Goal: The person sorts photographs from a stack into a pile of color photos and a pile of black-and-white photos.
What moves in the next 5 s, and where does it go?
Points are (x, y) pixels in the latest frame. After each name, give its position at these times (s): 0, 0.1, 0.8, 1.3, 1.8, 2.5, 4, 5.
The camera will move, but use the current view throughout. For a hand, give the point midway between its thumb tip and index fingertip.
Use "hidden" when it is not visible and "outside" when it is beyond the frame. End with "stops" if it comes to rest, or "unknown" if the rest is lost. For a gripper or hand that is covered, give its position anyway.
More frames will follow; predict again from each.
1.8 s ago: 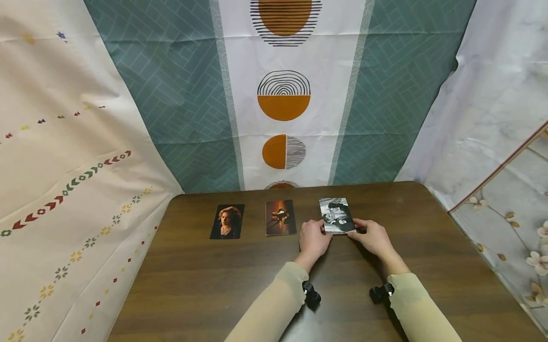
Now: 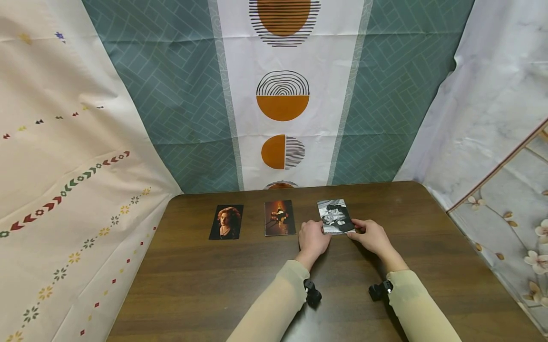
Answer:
left hand: (324, 231) (324, 232) (322, 232) (302, 229) (278, 226) (264, 226) stops
right hand: (348, 228) (348, 228) (348, 225) (324, 222) (298, 227) (290, 225) stops

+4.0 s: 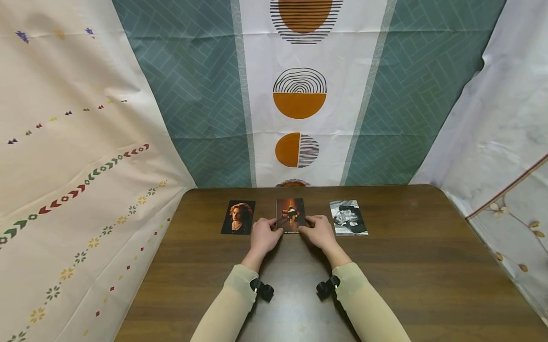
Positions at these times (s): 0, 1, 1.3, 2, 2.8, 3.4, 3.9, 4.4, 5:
dark red and orange color photo: (291, 215) (290, 212) (290, 212) (279, 211) (255, 216) (238, 218) stops
left hand: (277, 225) (276, 223) (276, 223) (266, 222) (242, 228) (225, 230) stops
right hand: (301, 223) (300, 222) (299, 222) (289, 222) (264, 227) (247, 229) stops

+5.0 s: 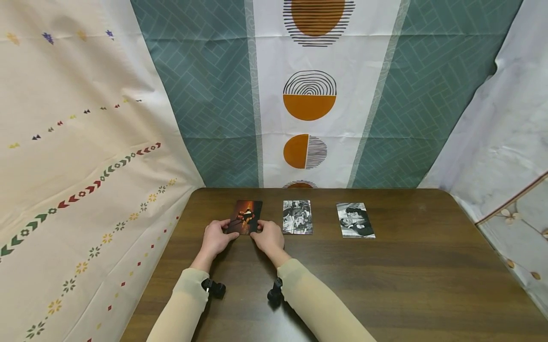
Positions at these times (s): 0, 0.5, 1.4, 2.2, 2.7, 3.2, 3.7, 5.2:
left hand: (230, 227) (231, 227) (231, 225) (238, 221) (264, 221) (282, 225) stops
right hand: (251, 227) (252, 227) (252, 228) (267, 223) (294, 218) unknown

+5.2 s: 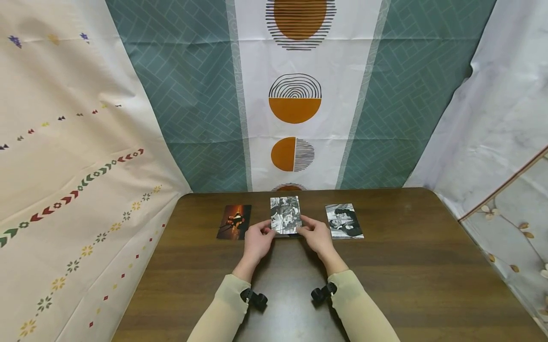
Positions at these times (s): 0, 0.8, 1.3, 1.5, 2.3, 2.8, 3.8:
black-and-white photo of a busy group scene: (286, 215) (292, 214) (311, 214) (320, 212) (343, 217) stops
left hand: (271, 226) (278, 226) (298, 225) (307, 224) (331, 229) (333, 232) (328, 231)
right hand: (296, 222) (304, 222) (323, 220) (333, 220) (356, 223) (358, 226) (358, 228)

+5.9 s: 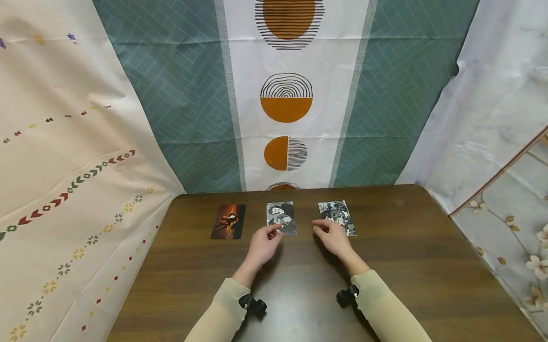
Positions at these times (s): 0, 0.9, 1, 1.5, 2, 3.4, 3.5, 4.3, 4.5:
left hand: (280, 232) (271, 229) (270, 229) (266, 227) (267, 228) (267, 228) (267, 228) (271, 228) (275, 229)
right hand: (311, 226) (297, 227) (296, 227) (293, 226) (292, 227) (290, 225) (290, 224) (298, 226) (303, 227)

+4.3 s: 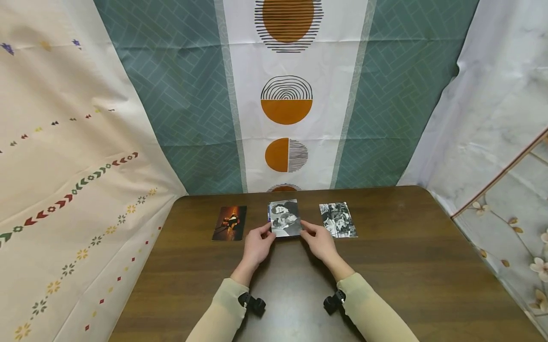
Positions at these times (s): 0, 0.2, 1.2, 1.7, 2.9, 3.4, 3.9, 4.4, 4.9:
black-and-white close-up photo of a couple: (285, 219) (290, 219) (320, 218) (334, 217) stops
left hand: (271, 229) (276, 230) (305, 228) (319, 226) (326, 232) (324, 231) (324, 233) (316, 229) (288, 225)
right hand: (298, 227) (303, 228) (335, 227) (347, 224) (352, 228) (352, 229) (352, 228) (353, 223) (333, 218)

